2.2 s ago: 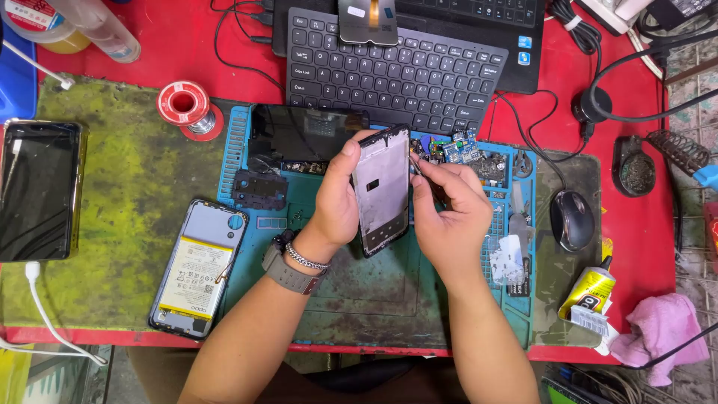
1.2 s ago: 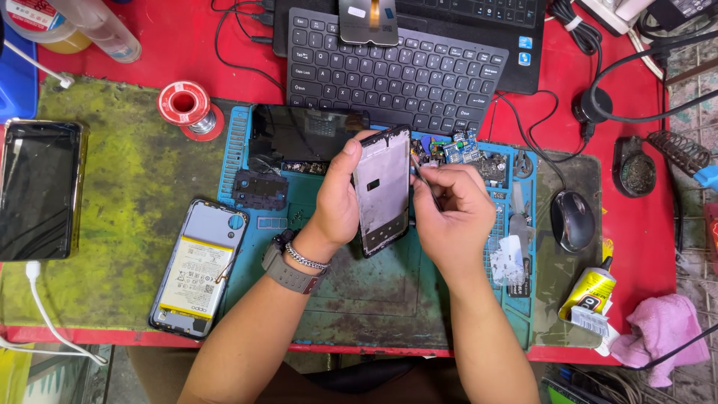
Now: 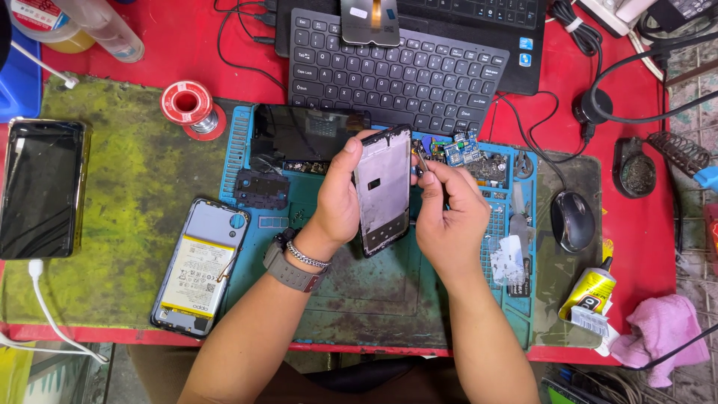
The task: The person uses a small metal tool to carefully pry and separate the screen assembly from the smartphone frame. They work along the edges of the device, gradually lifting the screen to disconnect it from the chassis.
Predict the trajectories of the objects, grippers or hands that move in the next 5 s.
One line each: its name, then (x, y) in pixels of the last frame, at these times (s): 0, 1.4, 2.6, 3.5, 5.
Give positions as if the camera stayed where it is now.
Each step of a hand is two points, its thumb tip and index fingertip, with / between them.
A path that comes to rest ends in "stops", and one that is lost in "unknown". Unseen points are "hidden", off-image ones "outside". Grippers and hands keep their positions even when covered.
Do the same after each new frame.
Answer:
silver phone frame with black rim: (384, 191) (388, 197) (385, 198) (374, 195) (368, 187)
thin metal pry tool: (425, 167) hidden (438, 160) (434, 161) (399, 173)
left hand: (357, 144)/(398, 132) (368, 160)/(410, 134) (347, 150)/(412, 122) (329, 135)/(401, 114) (333, 132)/(383, 117)
right hand: (430, 170)/(418, 160) (455, 175)/(444, 169) (449, 171)/(442, 143) (437, 169)/(437, 142) (400, 189)/(402, 161)

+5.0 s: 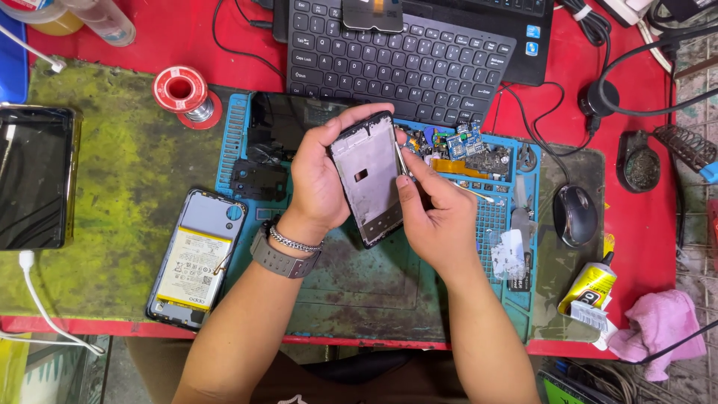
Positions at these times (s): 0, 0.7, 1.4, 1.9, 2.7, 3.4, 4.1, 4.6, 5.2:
silver phone frame with black rim: (371, 180) (379, 183) (380, 188) (374, 184) (376, 184) (381, 189) (383, 194) (385, 197) (386, 201)
thin metal pry tool: (403, 165) (409, 167) (413, 161) (409, 164) (409, 166) (413, 164) stops
left hand: (336, 122)/(388, 107) (349, 138)/(399, 116) (350, 138)/(403, 114) (339, 129)/(397, 104) (341, 131)/(398, 105) (353, 141)/(405, 115) (366, 150)/(412, 127) (369, 150)/(411, 130) (373, 151)/(423, 126)
right hand: (403, 182)/(406, 153) (410, 183)/(409, 155) (413, 177)/(412, 158) (411, 180)/(413, 155) (412, 181)/(412, 157) (413, 178)/(412, 160) (416, 175)/(414, 164) (418, 171)/(416, 169) (416, 172)/(422, 169)

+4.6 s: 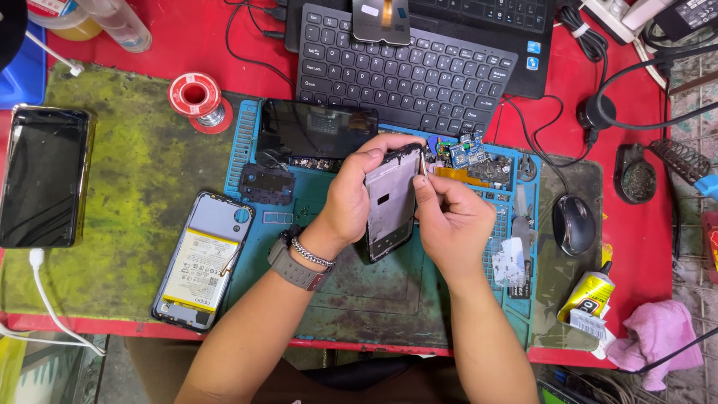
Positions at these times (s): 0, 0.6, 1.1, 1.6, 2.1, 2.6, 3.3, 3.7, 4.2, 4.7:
left hand: (377, 157)/(418, 138) (381, 157)/(429, 134) (372, 157)/(423, 137) (366, 149)/(413, 129) (363, 144)/(411, 124) (375, 158)/(419, 137) (372, 156)/(417, 137) (371, 157)/(416, 135) (379, 158)/(423, 137) (385, 154)/(424, 135)

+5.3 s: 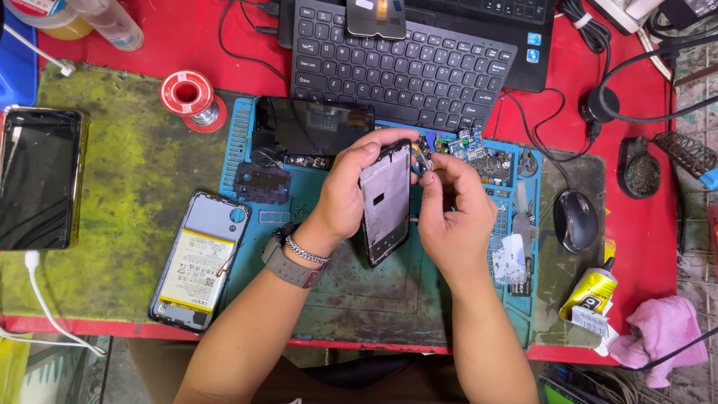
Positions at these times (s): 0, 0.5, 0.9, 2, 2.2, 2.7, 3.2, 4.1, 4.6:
silver phone frame with black rim: (386, 202) (384, 203) (391, 208) (394, 221) (385, 219) (387, 213) (389, 213) (391, 210) (398, 213)
thin metal pry tool: (424, 164) (424, 171) (416, 176) (426, 176) (427, 179) (429, 173) (422, 178) stops
left hand: (379, 148)/(417, 132) (376, 149)/(414, 133) (383, 159)/(418, 141) (385, 164)/(427, 152) (382, 160)/(425, 152) (376, 155)/(419, 145) (384, 156)/(420, 145) (381, 156)/(420, 140) (386, 160)/(421, 142)
right hand: (435, 172)/(432, 156) (427, 174)/(423, 159) (420, 185)/(420, 167) (426, 182)/(428, 169) (428, 175)/(424, 162) (432, 174)/(431, 156) (430, 178)/(423, 165) (429, 181)/(425, 160) (429, 178)/(422, 166)

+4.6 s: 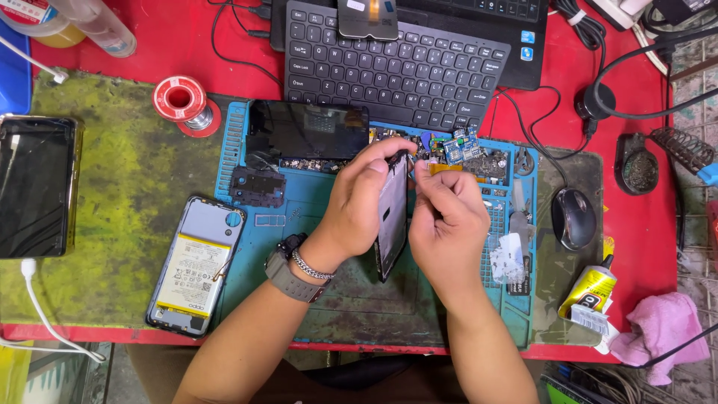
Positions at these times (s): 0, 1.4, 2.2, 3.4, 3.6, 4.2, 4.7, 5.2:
silver phone frame with black rim: (392, 214) (381, 226) (380, 222) (383, 225) (380, 229) (374, 239) stops
thin metal pry tool: (414, 180) (420, 175) (420, 173) (422, 181) (426, 185) (469, 190) (456, 193) (466, 199)
left hand: (378, 162)/(413, 143) (373, 158)/(421, 150) (373, 153)/(417, 146) (380, 158)/(422, 152) (383, 161)/(424, 159) (380, 149)/(433, 176) (381, 147)/(423, 169) (384, 150)/(426, 173)
right hand: (423, 179)/(415, 167) (428, 177)/(423, 163) (431, 175)/(422, 162) (431, 176)/(424, 168) (430, 178)/(425, 173) (445, 178)/(447, 172) (422, 197)/(424, 182) (452, 172)/(439, 182)

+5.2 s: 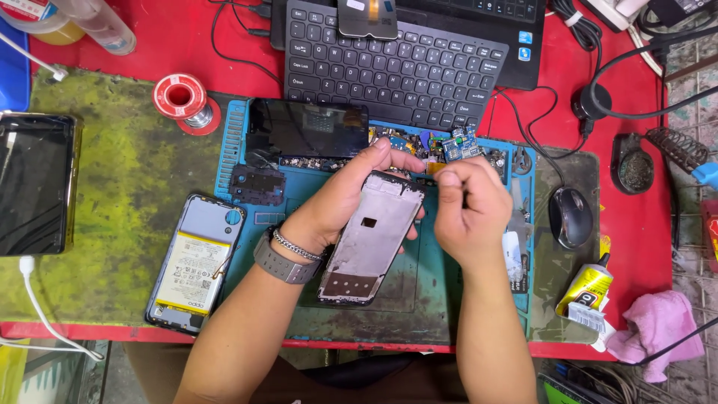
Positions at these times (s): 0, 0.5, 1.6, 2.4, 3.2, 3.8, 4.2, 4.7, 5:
silver phone frame with black rim: (372, 237) (369, 236) (320, 152) (330, 136) (332, 137) (329, 136) (329, 137) (324, 144) (326, 150)
thin metal pry tool: (464, 196) (459, 193) (443, 194) (459, 183) (452, 170) (418, 172) (431, 166) (417, 169) (416, 165)
left hand: (384, 148)/(425, 171) (380, 146)/(422, 167) (389, 153)/(383, 99) (386, 165)/(369, 129) (388, 166)/(374, 128) (384, 163)/(369, 123) (385, 163)/(372, 127) (382, 159)/(369, 128) (382, 164)/(372, 133)
right hand: (451, 170)/(438, 180) (431, 179)/(429, 175) (458, 174)/(438, 170) (438, 179)/(437, 173) (455, 166)/(434, 177) (414, 175)/(399, 176) (433, 175)/(420, 155) (415, 182)/(420, 162) (420, 179)/(415, 159)

